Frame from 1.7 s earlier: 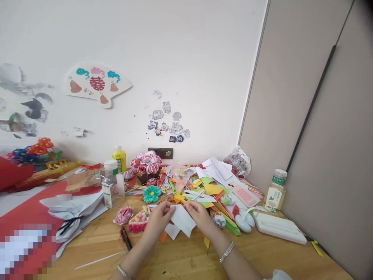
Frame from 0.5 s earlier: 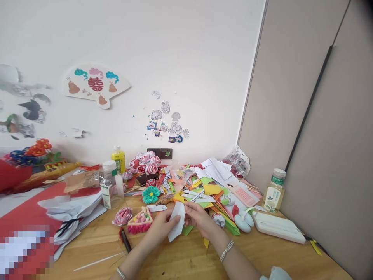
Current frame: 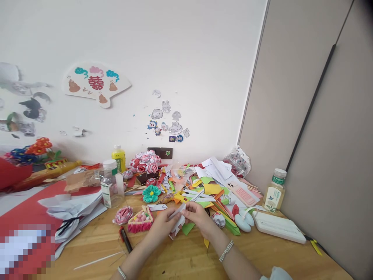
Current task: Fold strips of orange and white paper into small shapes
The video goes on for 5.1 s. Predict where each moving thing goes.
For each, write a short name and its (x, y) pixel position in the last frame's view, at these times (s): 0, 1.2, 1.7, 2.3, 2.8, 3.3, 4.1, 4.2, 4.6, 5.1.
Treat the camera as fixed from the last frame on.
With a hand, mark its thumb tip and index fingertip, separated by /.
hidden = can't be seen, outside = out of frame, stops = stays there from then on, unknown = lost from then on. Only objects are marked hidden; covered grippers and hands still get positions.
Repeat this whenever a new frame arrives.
white paper piece: (178, 216) (176, 222) (176, 219) (175, 220) (176, 222) (176, 222) (175, 220) (176, 221) (182, 228) (185, 225)
right hand: (184, 210)/(182, 211) (183, 210)/(183, 213) (182, 213)/(183, 212) (182, 212)/(184, 213) (183, 209)/(185, 218) (183, 210)/(186, 221) (184, 209)/(185, 219) (184, 209)/(185, 219) (184, 210)/(185, 217) (185, 207)/(186, 216)

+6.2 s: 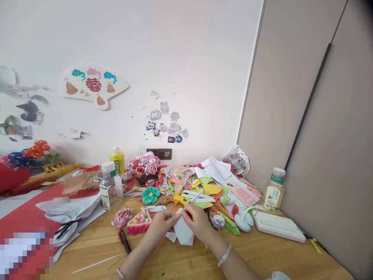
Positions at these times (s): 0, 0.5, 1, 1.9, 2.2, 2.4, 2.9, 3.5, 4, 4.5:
white paper piece: (184, 229) (183, 230) (176, 208) (179, 209) (179, 209) (178, 208) (177, 212) (179, 216) (180, 216) (181, 220)
left hand: (183, 214)/(176, 224) (182, 213)/(176, 223) (170, 202)/(166, 206) (172, 205)/(174, 202) (172, 205)/(173, 204) (171, 205)/(171, 203) (172, 203)/(171, 210) (178, 209)/(175, 214) (178, 210)/(176, 215) (181, 216)/(181, 216)
right hand: (183, 211)/(185, 218) (183, 210)/(184, 217) (186, 205)/(184, 206) (188, 203)/(185, 201) (188, 203)/(185, 202) (189, 204)/(184, 200) (188, 206)/(184, 206) (185, 209)/(183, 213) (185, 210)/(183, 213) (183, 213)/(180, 215)

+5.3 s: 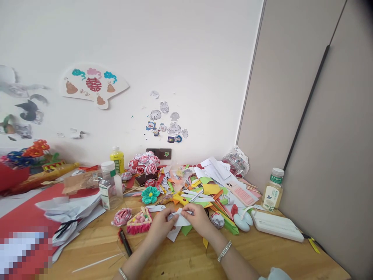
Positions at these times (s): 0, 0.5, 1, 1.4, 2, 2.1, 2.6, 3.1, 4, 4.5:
white paper piece: (181, 219) (180, 219) (180, 218) (180, 217) (180, 220) (180, 225) (174, 208) (172, 207) (178, 209) (179, 209)
left hand: (180, 215)/(179, 217) (181, 213)/(177, 221) (178, 212)/(177, 219) (176, 211)/(175, 218) (179, 219)/(176, 226) (181, 222)/(177, 232) (178, 211)/(173, 215) (177, 210)/(176, 212) (177, 207)/(175, 203) (174, 207)/(177, 204)
right hand: (183, 212)/(181, 214) (182, 213)/(181, 215) (186, 211)/(181, 209) (188, 208)/(185, 206) (186, 212)/(184, 208) (185, 212)/(183, 207) (182, 218)/(180, 210) (189, 205)/(181, 207) (185, 208)/(181, 205) (187, 206)/(182, 202)

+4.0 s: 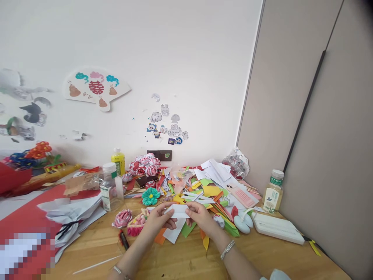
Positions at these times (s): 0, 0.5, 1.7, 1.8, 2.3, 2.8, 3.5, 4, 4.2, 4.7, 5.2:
left hand: (177, 209)/(175, 205) (175, 208)/(177, 206) (175, 207)/(176, 211) (175, 208)/(178, 207) (174, 207)/(177, 207) (178, 212)/(178, 210) (180, 212)/(180, 211) (180, 212)/(179, 213) stops
right hand: (186, 209)/(182, 207) (187, 208)/(182, 203) (186, 213)/(179, 207) (187, 211)/(180, 204) (187, 210)/(180, 208) (186, 213)/(179, 211) (184, 213)/(179, 216) stops

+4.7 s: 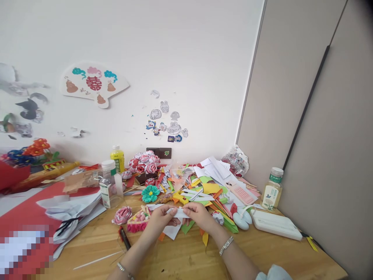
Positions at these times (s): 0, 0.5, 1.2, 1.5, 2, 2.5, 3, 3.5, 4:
left hand: (180, 208)/(179, 212) (180, 208)/(179, 213) (177, 206)/(178, 209) (176, 205)/(176, 208) (176, 205)/(175, 207) (178, 207)/(176, 208) (176, 208)/(176, 207) (175, 206)/(173, 211) (172, 202)/(171, 215)
right hand: (184, 210)/(180, 214) (185, 208)/(181, 214) (190, 201)/(186, 202) (186, 209)/(181, 205) (187, 208)/(182, 203) (186, 208)/(182, 207) (184, 209)/(182, 208) (180, 216)/(179, 215) (179, 217)/(179, 219)

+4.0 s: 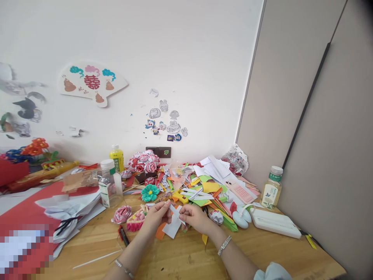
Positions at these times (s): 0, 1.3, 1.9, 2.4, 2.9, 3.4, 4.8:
white paper piece: (173, 225) (173, 225) (173, 225) (173, 225) (173, 225) (173, 225) (175, 207)
left hand: (172, 201)/(171, 214) (169, 200)/(172, 208) (178, 207)/(170, 218) (177, 205)/(173, 218) (170, 202)/(171, 214) (163, 197)/(165, 213) (175, 207)/(177, 207)
right hand: (179, 216)/(179, 218) (178, 223)/(182, 232) (177, 221)/(181, 230) (177, 217)/(182, 229) (176, 220)/(183, 230) (178, 215)/(183, 224) (185, 203)/(184, 204)

